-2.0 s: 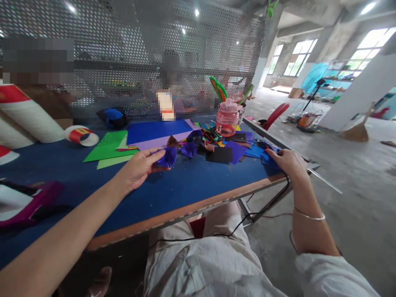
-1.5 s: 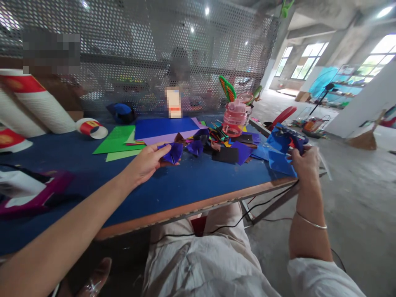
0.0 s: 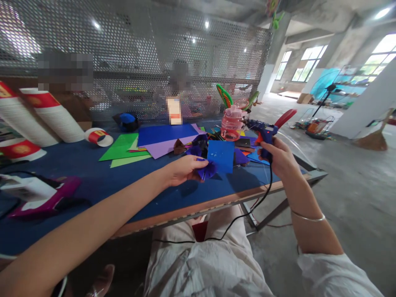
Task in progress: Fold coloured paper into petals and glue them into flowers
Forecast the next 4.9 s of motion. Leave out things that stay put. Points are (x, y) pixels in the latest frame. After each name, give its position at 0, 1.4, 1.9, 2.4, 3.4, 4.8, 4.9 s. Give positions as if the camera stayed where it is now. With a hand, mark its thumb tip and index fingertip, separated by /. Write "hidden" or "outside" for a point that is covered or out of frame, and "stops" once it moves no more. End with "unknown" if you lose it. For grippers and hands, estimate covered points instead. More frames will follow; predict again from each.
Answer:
purple folded paper flower: (202, 171) (176, 154) (168, 158) (172, 161) stops
blue hot glue gun: (264, 134) (207, 135) (190, 149) (186, 158) (179, 165) (184, 160) (184, 160)
light blue paper square: (221, 156) (250, 144) stops
left hand: (216, 164)/(214, 168) (180, 150)/(180, 153) (168, 148)/(168, 155) (172, 153)/(171, 160) (172, 160)/(173, 164) (171, 157)/(169, 163) (170, 156)/(168, 162)
right hand: (258, 143)/(262, 140) (206, 144)/(208, 143) (192, 156)/(191, 152) (195, 162)/(197, 161) (196, 164)/(196, 164) (199, 160)/(198, 161) (199, 160)/(199, 160)

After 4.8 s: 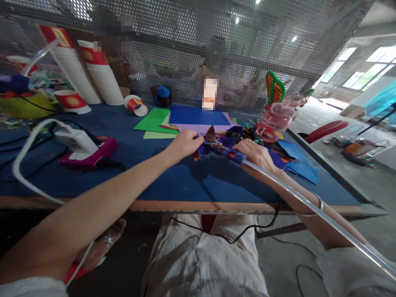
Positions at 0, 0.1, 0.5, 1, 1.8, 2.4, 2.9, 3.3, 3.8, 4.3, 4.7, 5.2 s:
purple folded paper flower: (203, 147) (203, 147) (202, 145) (204, 145) (204, 145) (205, 149) (204, 151) (205, 153) (207, 148) (207, 138) stops
blue hot glue gun: (226, 149) (227, 149) (286, 135) (333, 159) (334, 161) stops
left hand: (202, 141)/(201, 148) (201, 140)/(200, 146) (201, 139)/(200, 145) (203, 139)/(202, 145) (204, 139)/(202, 145) (211, 141)/(213, 145) (212, 148)/(210, 150) (211, 146)/(212, 147) (215, 139)/(214, 142) (215, 149)/(212, 145) (212, 145)/(210, 143) (206, 144)/(212, 142)
right hand: (235, 154)/(231, 154) (235, 153)/(232, 153) (270, 141)/(276, 153) (319, 159)/(332, 173) (324, 170)/(338, 171) (225, 145)/(224, 150) (212, 149)/(211, 153) (209, 152)/(213, 157) (212, 149)/(216, 153) (214, 142)/(217, 149) (213, 140)/(218, 148) (212, 144)/(213, 146)

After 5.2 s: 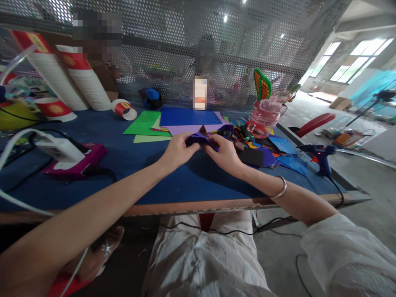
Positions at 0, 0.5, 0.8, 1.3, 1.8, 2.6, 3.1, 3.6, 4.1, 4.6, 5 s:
purple folded paper flower: (199, 139) (203, 144) (203, 144) (204, 143) (208, 135) (209, 141) (212, 133) (212, 133) (212, 134) (210, 135) (209, 136)
left hand: (197, 145)/(203, 142) (198, 150)/(202, 146) (198, 150)/(202, 147) (197, 149)/(202, 146) (205, 146)/(203, 143) (201, 147)/(201, 146) (199, 143)/(204, 138) (200, 137)/(195, 138) (195, 133)/(193, 146) (187, 130)/(184, 138) (186, 122)/(184, 136)

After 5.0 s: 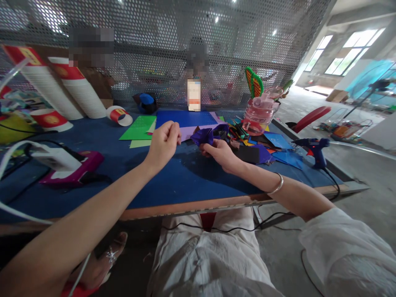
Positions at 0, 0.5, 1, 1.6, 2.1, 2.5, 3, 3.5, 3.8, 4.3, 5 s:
purple folded paper flower: (203, 137) (207, 133) (210, 131) stops
left hand: (179, 124)/(178, 139) (195, 139)/(187, 146) (192, 149)/(194, 148) (195, 146)/(199, 145) (198, 148)/(199, 151) (191, 148)/(193, 149) (190, 148)/(193, 151) (189, 149)/(194, 151) (192, 151)/(195, 154) (200, 153)/(204, 153) (203, 155)/(210, 155)
right hand: (201, 145)/(204, 150) (203, 141)/(206, 145) (206, 138)/(209, 142) (207, 136)/(210, 140) (207, 137)/(212, 141) (207, 138)/(210, 141) (205, 139)/(210, 143) (205, 141)/(209, 144) (204, 141)/(208, 144) (204, 141)/(209, 144) (205, 137)/(211, 142)

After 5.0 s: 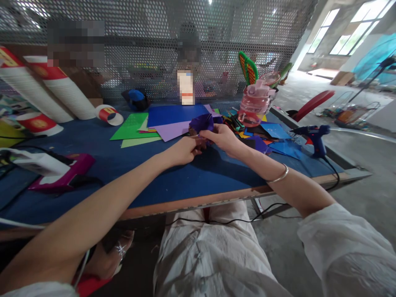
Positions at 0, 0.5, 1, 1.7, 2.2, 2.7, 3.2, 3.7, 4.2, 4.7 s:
left hand: (198, 151)/(204, 150) (196, 146)/(201, 147) (197, 155)/(201, 155) (197, 158)/(200, 157) (193, 151)/(199, 152) (201, 157)/(199, 154) (197, 154)/(198, 156) (178, 154)/(180, 152) (176, 159)/(175, 162) (159, 198)/(156, 202)

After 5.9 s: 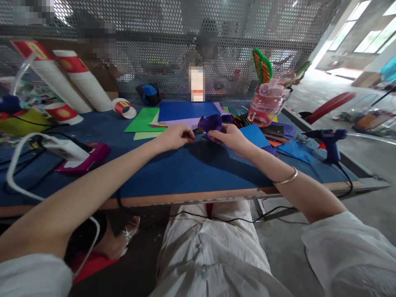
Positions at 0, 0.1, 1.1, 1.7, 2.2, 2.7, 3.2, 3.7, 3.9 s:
purple folded paper flower: (211, 125) (210, 125) (201, 136) (192, 135) (191, 135) (189, 133) stops
light blue paper square: (254, 136) (254, 136) (254, 136) (253, 138) (279, 125) (277, 127) stops
left hand: (191, 142)/(192, 142) (192, 143)/(193, 142) (204, 138)/(207, 134) (192, 137)/(197, 135) (191, 137)/(196, 135) (191, 135)/(195, 133) (189, 135)/(191, 134) (189, 136)/(191, 134) (190, 134)/(192, 131)
right hand: (205, 132)/(210, 135) (205, 132)/(210, 135) (200, 145)/(210, 149) (258, 134)/(263, 121) (278, 114)/(281, 112) (282, 99)/(271, 95) (215, 120)/(208, 119) (218, 131)/(218, 129) (219, 130)/(218, 130)

